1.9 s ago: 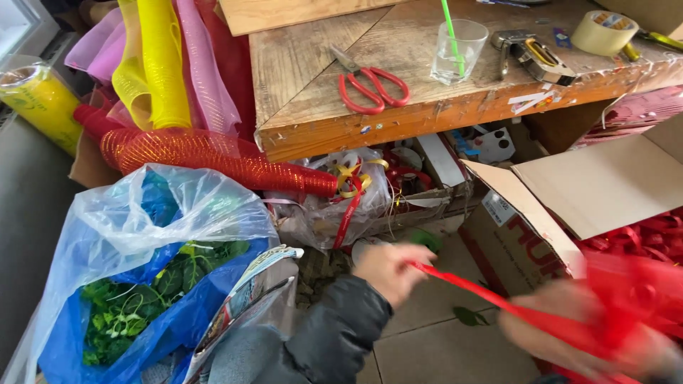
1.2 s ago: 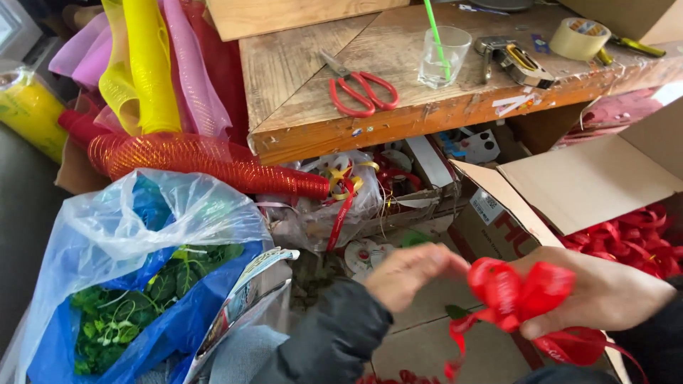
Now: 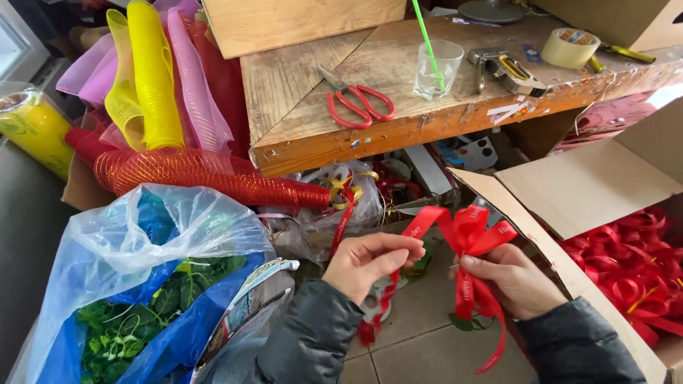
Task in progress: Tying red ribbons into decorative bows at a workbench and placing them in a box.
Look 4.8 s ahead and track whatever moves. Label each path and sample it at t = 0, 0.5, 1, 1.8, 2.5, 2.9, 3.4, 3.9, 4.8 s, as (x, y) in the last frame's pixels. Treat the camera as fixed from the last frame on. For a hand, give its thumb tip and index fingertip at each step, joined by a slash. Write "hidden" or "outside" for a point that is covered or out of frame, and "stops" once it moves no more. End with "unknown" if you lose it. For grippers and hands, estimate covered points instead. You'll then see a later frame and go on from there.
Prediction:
red ribbon bow: (470, 251) (457, 258) (457, 261) (448, 266) (493, 254) (473, 256) (455, 259) (448, 260) (442, 265)
left hand: (405, 255)/(417, 243) (426, 275)/(428, 243) (430, 278)/(433, 244) (421, 280)/(439, 249) (409, 260)/(415, 257) (408, 270)/(417, 259) (417, 275)/(426, 244) (417, 278)/(424, 247) (422, 283)/(428, 243)
right hand: (463, 260)/(455, 266) (455, 263)/(442, 261) (454, 261)/(442, 261) (431, 271)/(431, 271) (486, 252)/(474, 254) (463, 260)/(455, 260) (449, 260)/(438, 260) (444, 259)/(440, 261) (435, 261)/(428, 259)

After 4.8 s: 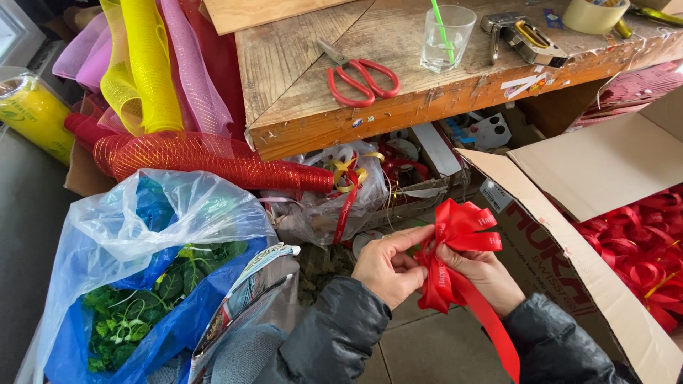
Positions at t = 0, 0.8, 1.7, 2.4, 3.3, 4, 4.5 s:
red ribbon bow: (448, 251) (442, 249) (321, 207) (290, 192) (305, 197) (282, 193) (286, 195)
red-handled scissors: (356, 75) (356, 75) (356, 75) (356, 75) (356, 75) (359, 80) (441, 298)
gold twist tie: hidden hidden hidden (393, 190) (401, 296) hidden hidden
left hand: (426, 270)/(433, 229) (443, 255)/(420, 255) (329, 211)/(322, 200) (289, 197)/(288, 192) (300, 201)/(303, 194) (279, 192)/(281, 187) (282, 195)/(283, 189)
right hand: (441, 247)/(434, 244) (425, 255)/(431, 257) (464, 208)/(459, 213) (393, 195)/(398, 197) (423, 315)/(416, 312) (365, 101)/(373, 79) (458, 299)/(425, 296)

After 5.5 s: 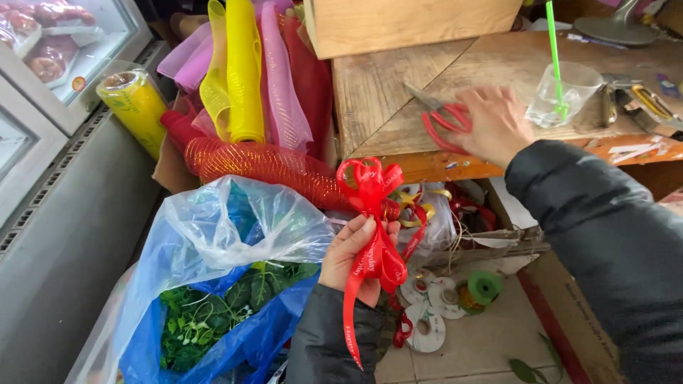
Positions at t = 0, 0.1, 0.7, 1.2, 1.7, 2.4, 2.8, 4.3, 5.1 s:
red ribbon bow: (372, 219) (370, 218) (432, 251) (483, 282) (483, 280) (519, 289) (518, 286) (517, 297) (528, 315)
gold twist tie: hidden hidden (459, 294) (473, 262) (504, 282) (502, 326) (511, 299) (517, 294) (563, 301)
left hand: (372, 223)/(369, 217) (369, 223)/(367, 215) (430, 254)/(427, 251) (477, 286)/(474, 279) (477, 282)/(471, 274) (499, 291)/(492, 295) (494, 296)/(501, 292) (504, 293)/(499, 284) (522, 305)/(517, 299)
right hand: (447, 139)/(460, 114) (452, 144)/(465, 143) (542, 303)/(529, 308) (532, 302)/(523, 288) (540, 297)/(524, 285) (519, 322)/(506, 310) (531, 312)/(526, 306) (539, 315)/(529, 303) (541, 306)/(537, 292)

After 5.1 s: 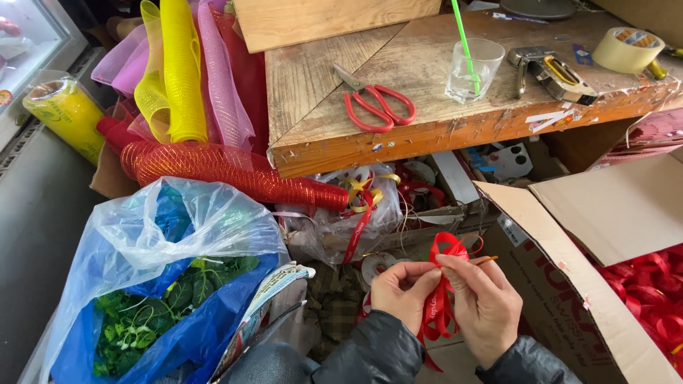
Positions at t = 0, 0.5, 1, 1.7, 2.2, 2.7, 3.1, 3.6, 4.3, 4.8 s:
red ribbon bow: (441, 279) (455, 290) (449, 256) (459, 271) (443, 285) (441, 266) (443, 265) (441, 263) (432, 264) (437, 268)
gold twist tie: (470, 262) (477, 245) (454, 279) (455, 284) (460, 291) (441, 271) (445, 283) (445, 283) (441, 271) (433, 271)
left hand: (440, 272)/(438, 267) (458, 288)/(457, 280) (436, 278)/(447, 280) (442, 279)/(441, 279) (453, 296)/(447, 290) (435, 276)/(431, 272) (433, 275)/(431, 275) (432, 275)/(431, 276) (427, 272)/(423, 275) (432, 277)/(428, 281)
right hand: (447, 269)/(442, 256) (469, 252)/(459, 250) (458, 267)/(460, 277) (459, 283)/(463, 285) (455, 264)/(458, 280) (446, 278)/(449, 272) (450, 274)/(452, 280) (452, 279)/(440, 274) (464, 266)/(467, 262) (445, 283)/(440, 276)

